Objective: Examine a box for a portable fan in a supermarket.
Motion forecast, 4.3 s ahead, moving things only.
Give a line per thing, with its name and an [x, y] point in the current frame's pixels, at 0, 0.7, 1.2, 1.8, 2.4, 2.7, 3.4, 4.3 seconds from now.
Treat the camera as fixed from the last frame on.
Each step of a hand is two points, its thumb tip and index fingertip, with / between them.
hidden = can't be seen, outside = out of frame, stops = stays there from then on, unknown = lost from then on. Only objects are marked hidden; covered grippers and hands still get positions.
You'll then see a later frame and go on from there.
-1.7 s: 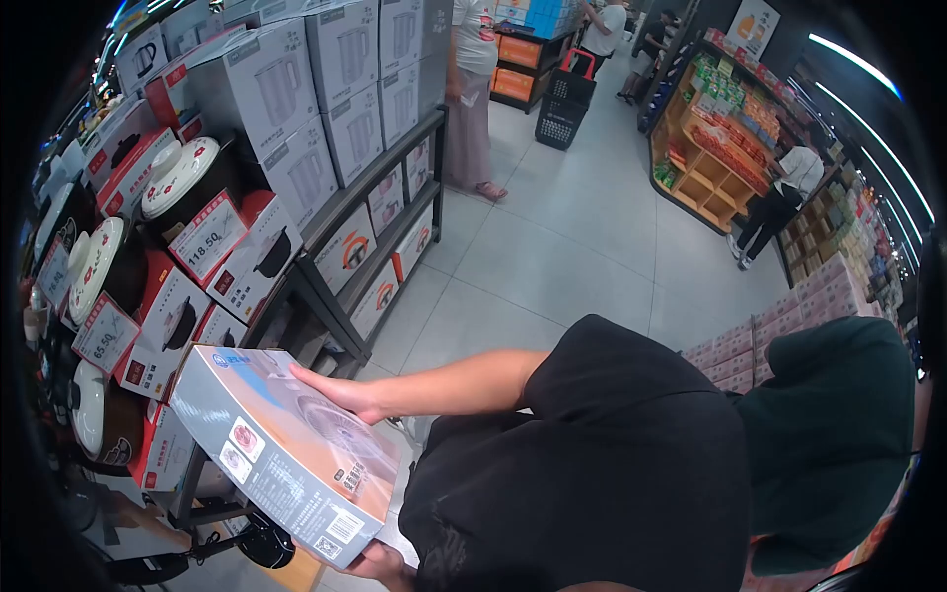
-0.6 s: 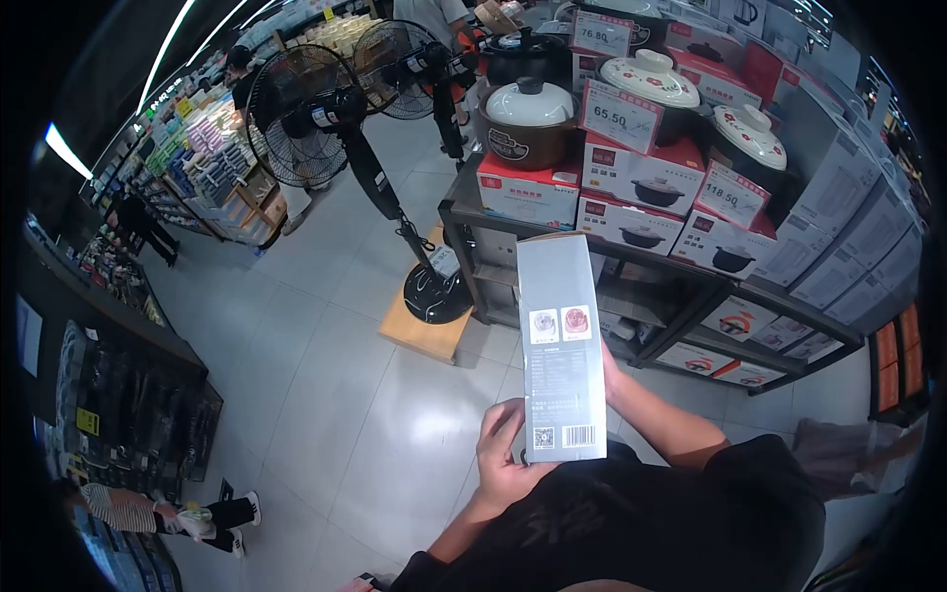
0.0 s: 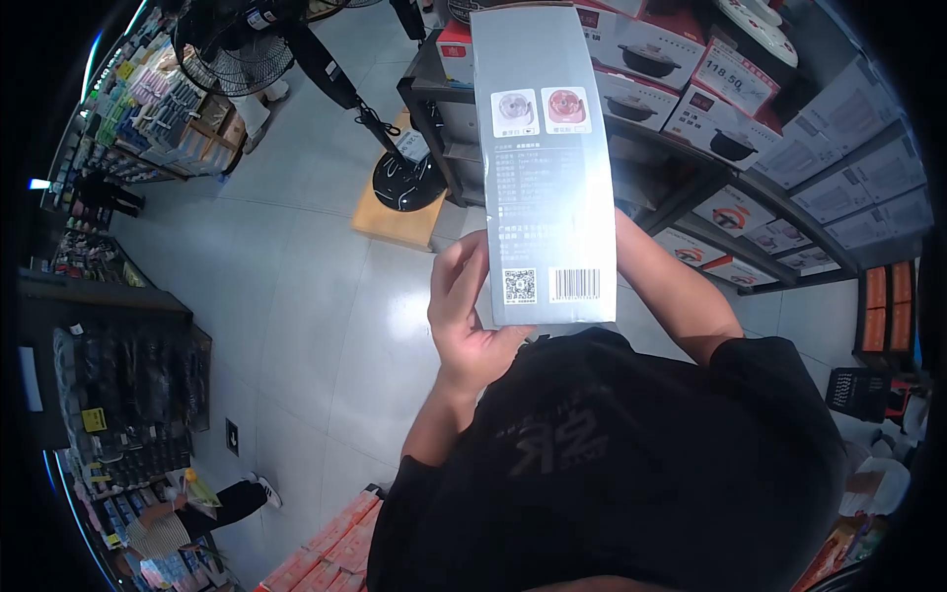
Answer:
gray and peach portable fan box: [545, 166] [528, 159] [543, 155] [548, 154] [496, 183] [495, 217] [612, 188] hidden
left hand: [545, 311]/[488, 236] [555, 311]/[487, 236] [563, 303]/[504, 235] [569, 302]/[511, 229] [450, 338]/[406, 260] [453, 328]/[423, 289] [185, 464]/[186, 426] outside/[123, 531]
right hand: [578, 122]/[508, 143] [558, 112]/[487, 135] [572, 108]/[503, 133] [582, 108]/[512, 131] [582, 126]/[522, 139] [564, 168]/[526, 184] [596, 191]/[557, 198] unknown

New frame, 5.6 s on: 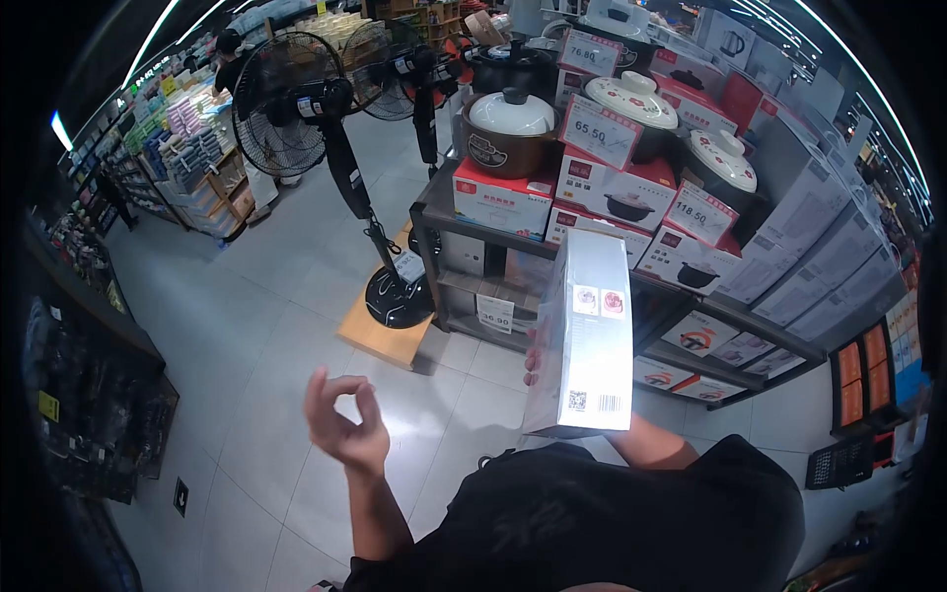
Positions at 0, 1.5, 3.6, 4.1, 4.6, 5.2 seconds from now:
gray and peach portable fan box: [586, 334] [516, 310] [536, 305] [528, 291] [540, 270] [513, 244]
left hand: [360, 386]/[323, 363] [430, 501]/[425, 505] [510, 506]/[507, 511] [498, 495]/[496, 499] [491, 489]/[489, 493] [451, 450]/[451, 452]
right hand: [593, 331]/[533, 336] [503, 298]/[467, 306] [499, 305]/[477, 332] [491, 297]/[467, 321] [488, 277]/[468, 300] [508, 221]/[473, 239]

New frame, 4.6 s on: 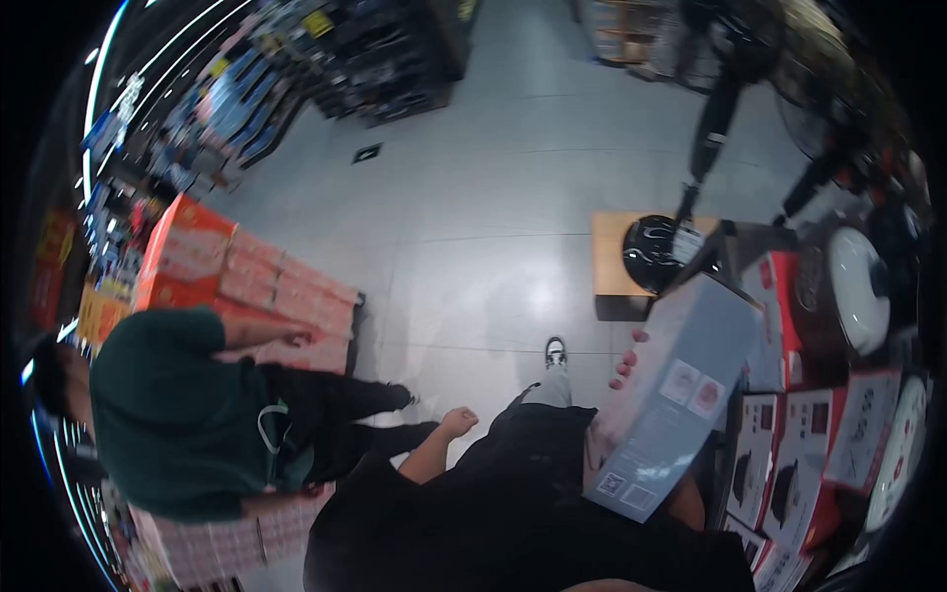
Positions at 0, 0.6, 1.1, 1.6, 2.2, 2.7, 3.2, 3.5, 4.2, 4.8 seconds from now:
gray and peach portable fan box: [673, 400] [677, 362] [672, 409] [640, 433] [628, 422] [656, 440] [674, 430] [666, 421] [700, 465] [665, 375]
left hand: [463, 432]/[460, 431] [479, 384]/[479, 385] [413, 387]/[416, 389] [480, 395]/[476, 392] [479, 387]/[479, 388] [491, 352]/[491, 361] [577, 340]/[572, 356] [559, 357]/[554, 374] [556, 327]/[544, 343] [479, 328]/[479, 331]
right hand: [641, 347]/[608, 338] [702, 341]/[661, 312] [697, 384]/[664, 359] [700, 396]/[656, 365] [693, 387]/[658, 359] [739, 446]/[707, 406] [741, 458]/[717, 406] [740, 445]/[717, 400] [712, 405]/[687, 373] [649, 344]/[611, 326]

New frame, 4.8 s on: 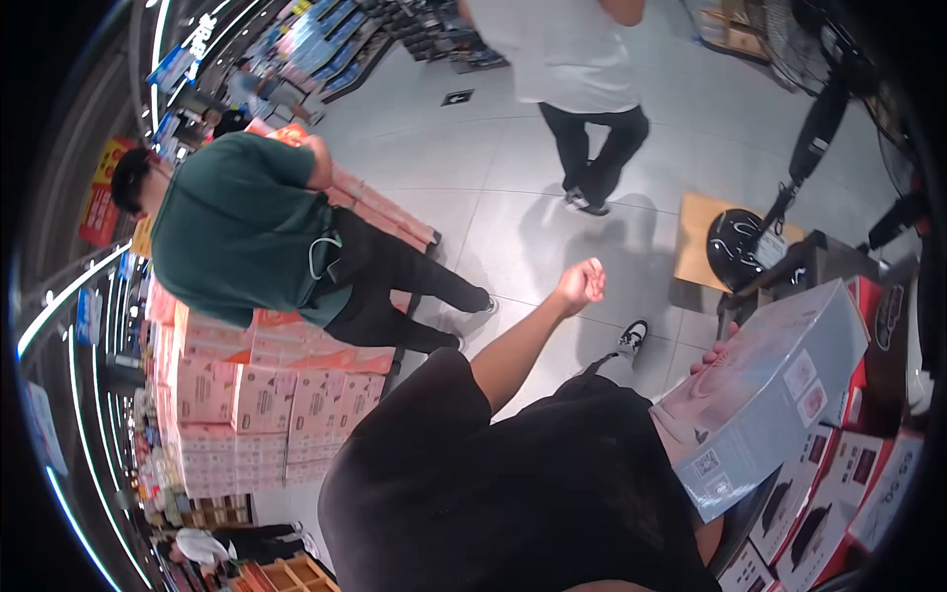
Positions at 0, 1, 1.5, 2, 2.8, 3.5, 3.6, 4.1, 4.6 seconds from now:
gray and peach portable fan box: [762, 397] [745, 383] [748, 382] [748, 404] [739, 383] [745, 393] [746, 394] [749, 393] [755, 401]
left hand: [598, 279]/[597, 282] [568, 306]/[559, 312] [559, 319]/[558, 326] [575, 345]/[567, 351] [516, 261]/[512, 272] [583, 344]/[580, 345] [576, 328]/[571, 328] [563, 310]/[558, 312] [560, 294]/[553, 298]
right hand: [759, 358]/[732, 324] [796, 357]/[763, 320] [785, 356]/[764, 332] [756, 359]/[737, 333] [758, 338]/[716, 306] [755, 342]/[726, 310] [754, 344]/[722, 312] [772, 359]/[730, 314] [769, 370]/[738, 328]

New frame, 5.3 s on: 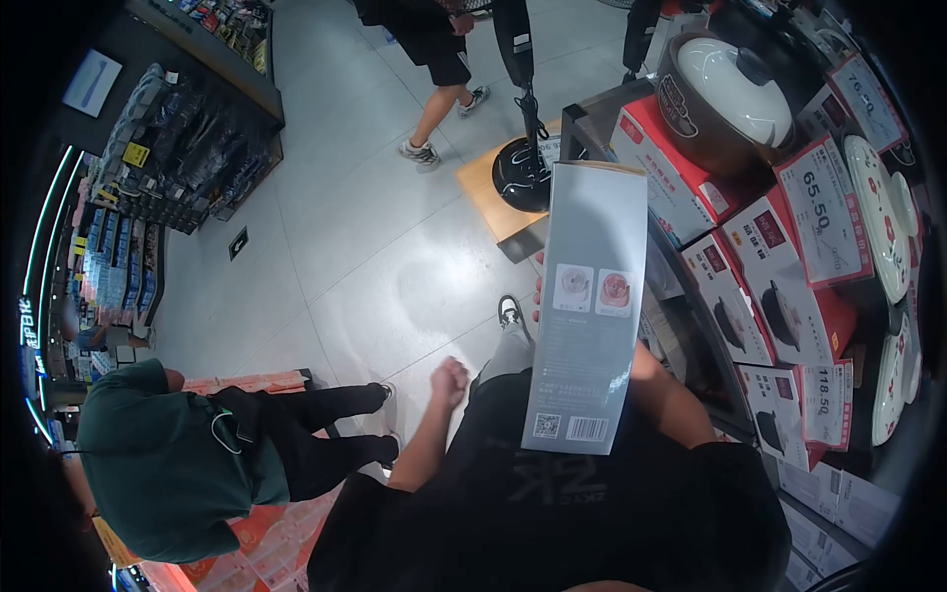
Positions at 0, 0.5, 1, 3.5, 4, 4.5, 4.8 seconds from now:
gray and peach portable fan box: [589, 311] [581, 313] [579, 309] hidden hidden [517, 206] [542, 187]
left hand: [444, 358]/[440, 365] [457, 361]/[452, 368] [459, 362]/[453, 370] [411, 313]/[401, 319] [427, 357]/[426, 356] [411, 363]/[420, 362] [391, 372]/[390, 374]
right hand: [595, 257]/[552, 260] [614, 251]/[551, 250] [624, 248]/[556, 243] unknown

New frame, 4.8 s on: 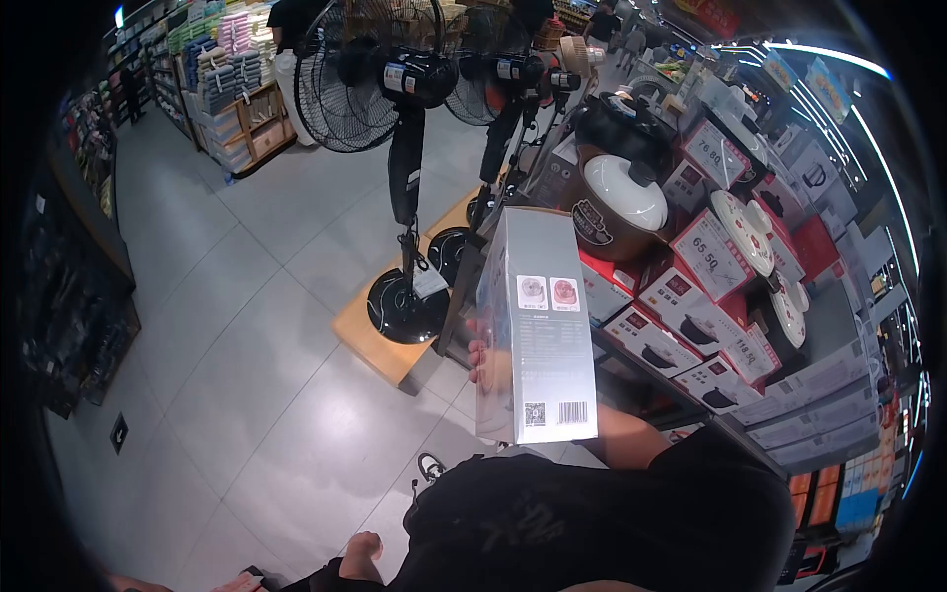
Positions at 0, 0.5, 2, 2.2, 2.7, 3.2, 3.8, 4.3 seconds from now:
left hand: [381, 542]/[379, 544] [385, 538]/[379, 538] [409, 515]/[408, 516] [370, 524]/[368, 525] [361, 526]/[360, 530] [373, 532]/[370, 533] [396, 534]/[389, 533] [399, 523]/[399, 522]
right hand: [511, 327]/[474, 331] [515, 324]/[472, 322] [535, 311]/[482, 310] [538, 308]/[483, 306] [544, 307]/[488, 305] [548, 304]/[487, 302] stops

